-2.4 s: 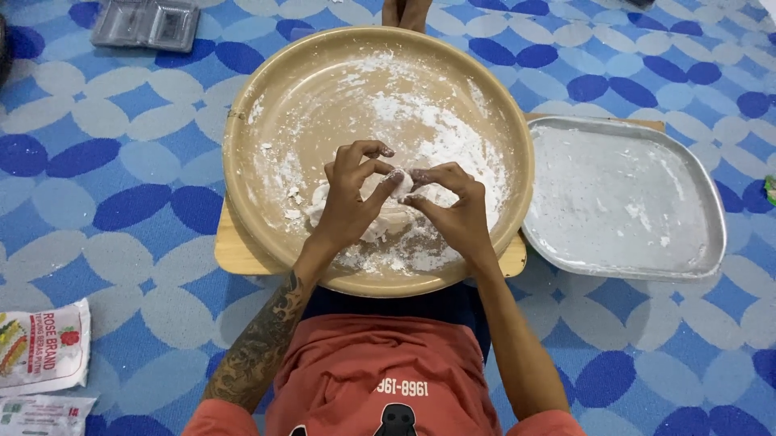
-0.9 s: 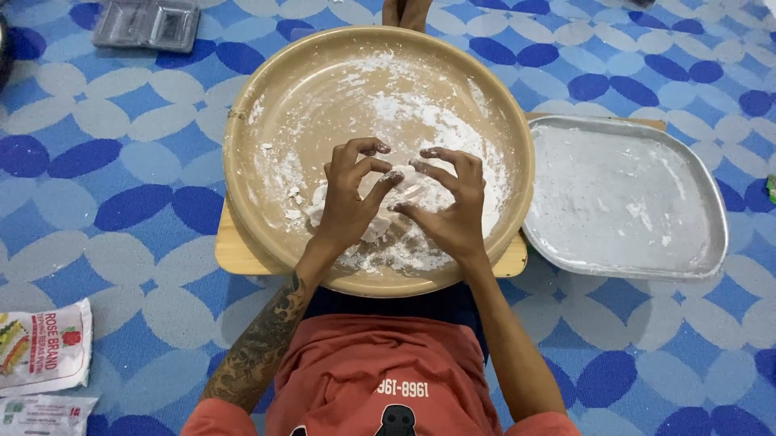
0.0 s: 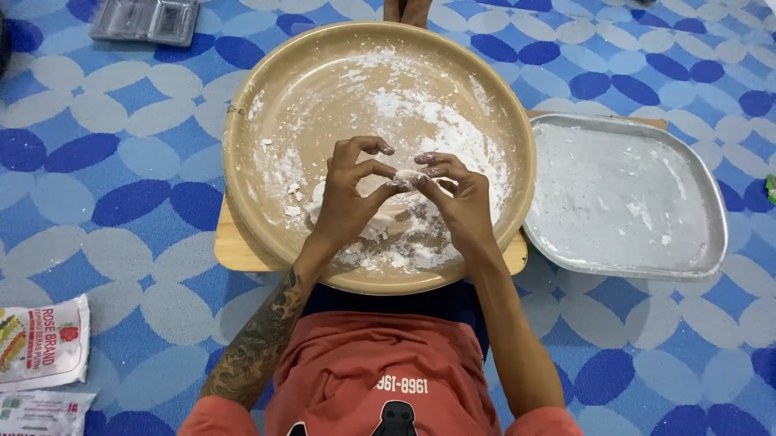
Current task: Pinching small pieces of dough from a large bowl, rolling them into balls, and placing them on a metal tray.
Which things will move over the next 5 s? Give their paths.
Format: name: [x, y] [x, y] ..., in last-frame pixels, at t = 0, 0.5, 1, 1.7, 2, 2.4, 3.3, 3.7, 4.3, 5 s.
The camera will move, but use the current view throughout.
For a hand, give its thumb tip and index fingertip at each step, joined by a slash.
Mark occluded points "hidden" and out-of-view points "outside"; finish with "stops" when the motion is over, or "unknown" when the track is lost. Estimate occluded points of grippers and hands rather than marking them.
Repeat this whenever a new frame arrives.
small white dough ball: [407, 178] [412, 170] [410, 173] [404, 169] [410, 172] [412, 169] [408, 198] [406, 194] [412, 202] [414, 209]
left hand: [411, 187]/[400, 181] [412, 187]/[403, 174] [408, 185]/[393, 171] [405, 175]/[399, 166] [407, 181]/[403, 166] [417, 186]/[411, 153] [394, 213]/[390, 211] [398, 202]/[399, 183] [399, 220]/[397, 213] [400, 222]/[399, 210]
right hand: [408, 180]/[412, 177] [417, 164]/[415, 168] [415, 176]/[421, 170] [408, 180]/[419, 175] [414, 176]/[418, 172] [417, 172]/[424, 165] [435, 205]/[416, 199] [422, 204]/[417, 193] [429, 203]/[417, 197] [432, 214]/[423, 207]

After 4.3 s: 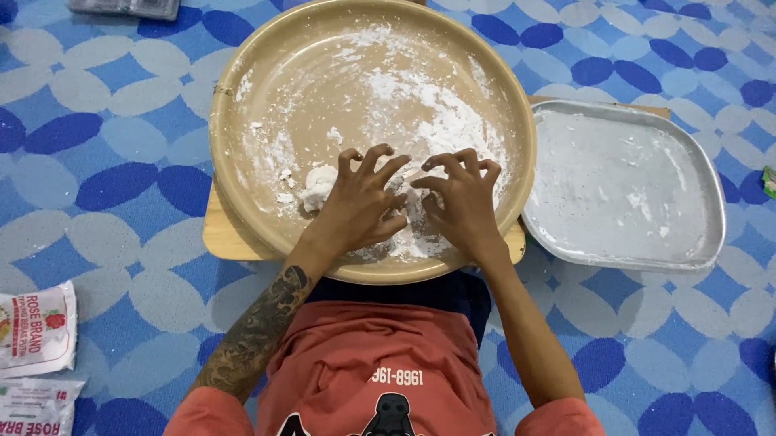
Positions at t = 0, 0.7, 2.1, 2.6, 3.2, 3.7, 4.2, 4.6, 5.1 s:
small white dough ball: [412, 194] [415, 201] [425, 205] [422, 206] [426, 170] [417, 172] [415, 174] [416, 168] [464, 152]
left hand: [399, 212]/[397, 205] [400, 214]/[399, 202] [392, 188]/[401, 167] [392, 190]/[401, 172] [406, 181]/[411, 171] [414, 176]/[406, 171] [411, 175]/[411, 160] [412, 175]/[407, 168] [450, 147]/[448, 144]
right hand: [430, 195]/[418, 189] [433, 207]/[424, 199] [441, 221]/[420, 216] [437, 219]/[421, 210] [426, 178]/[439, 161] [414, 180]/[427, 171] [412, 186]/[422, 173] [416, 179]/[425, 165] [456, 158]/[462, 146]

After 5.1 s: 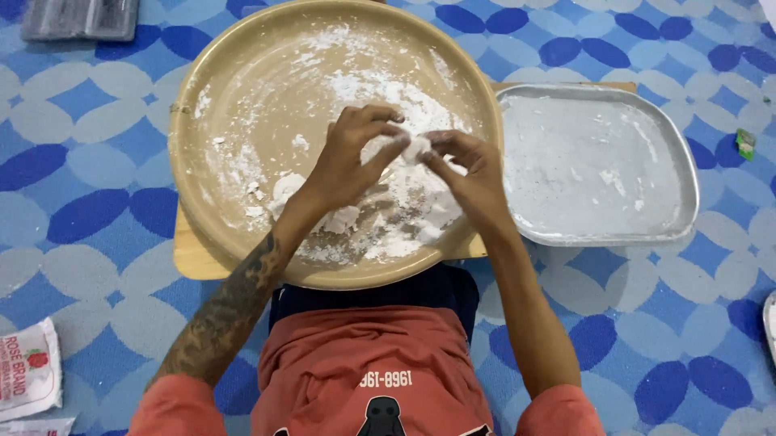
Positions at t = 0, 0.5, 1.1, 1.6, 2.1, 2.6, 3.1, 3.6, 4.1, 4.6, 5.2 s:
small white dough ball: [416, 149] [530, 99] [512, 113] [505, 114] [496, 114] stops
small white dough ball: hidden hidden hidden hidden hidden hidden [354, 215] [352, 212] [369, 199] [367, 202] [369, 206]
left hand: [406, 144]/[405, 142] [516, 99]/[506, 99] [494, 101]/[493, 99] [438, 129]/[440, 121] [323, 225]/[327, 203] [332, 225]/[333, 210] [331, 219]/[331, 215] [334, 217]/[330, 216] [335, 216]/[332, 217] [333, 218]/[327, 200] [345, 218]/[341, 211]
right hand: [413, 156]/[418, 143] [539, 103]/[536, 99] [514, 116]/[520, 112] [462, 135]/[461, 119] [353, 229]/[350, 210] [358, 227]/[356, 206] [355, 226]/[359, 208] [355, 223]/[351, 205] [367, 210]/[364, 195] [369, 217]/[362, 200] [362, 216]/[365, 200]

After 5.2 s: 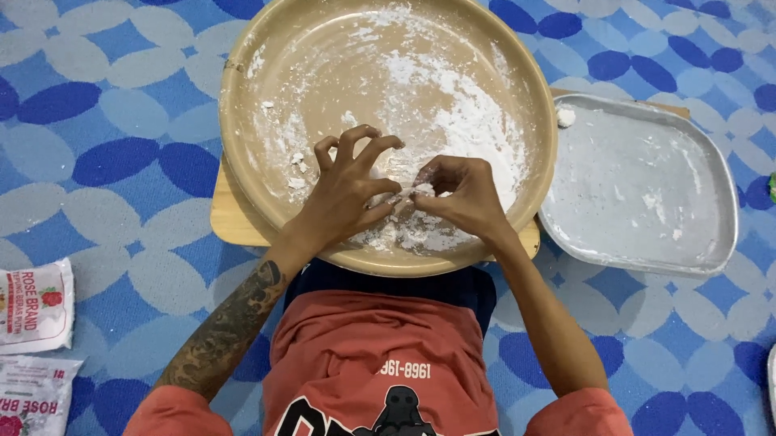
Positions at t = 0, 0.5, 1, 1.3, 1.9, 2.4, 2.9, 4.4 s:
small white dough ball: [422, 193] [460, 176] [415, 192] [416, 192] [418, 191] [425, 193] hidden hidden
left hand: [394, 201]/[392, 193] [385, 195]/[388, 188] [386, 182]/[385, 167] [382, 176]/[383, 160] [379, 173]/[381, 154] [376, 170]/[376, 150] [376, 167]/[377, 148] [410, 161]/[421, 143]
right hand: [413, 201]/[418, 185] [462, 193]/[461, 170] [427, 196]/[421, 174] [425, 190]/[416, 187] [429, 196]/[423, 195] [427, 186]/[431, 175] [485, 156]/[480, 154] [488, 171]/[476, 154]

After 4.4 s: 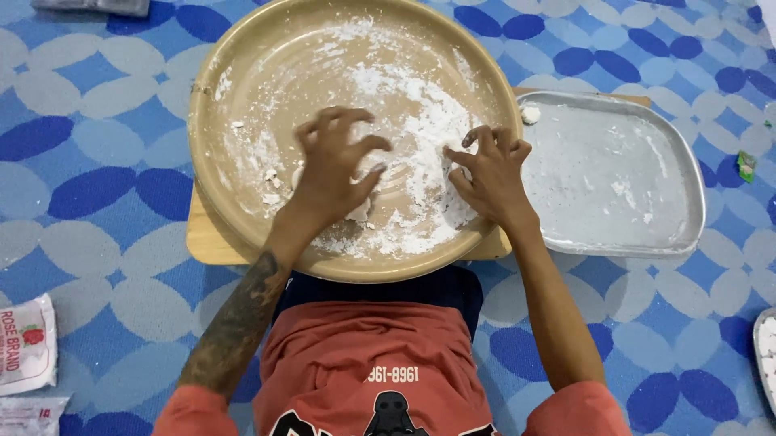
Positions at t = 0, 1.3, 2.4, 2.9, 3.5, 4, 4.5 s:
left hand: [379, 168]/[387, 149] [426, 163]/[429, 155] [416, 160]/[423, 156] [421, 165]/[424, 155] [422, 179]/[425, 172] [422, 180]/[426, 172] [408, 150]/[422, 138]
right hand: [458, 172]/[446, 156] [452, 174]/[452, 163] [459, 182]/[442, 171] [456, 181]/[442, 173] [458, 178]/[446, 173] [457, 175]/[445, 160] [449, 178]/[443, 162]

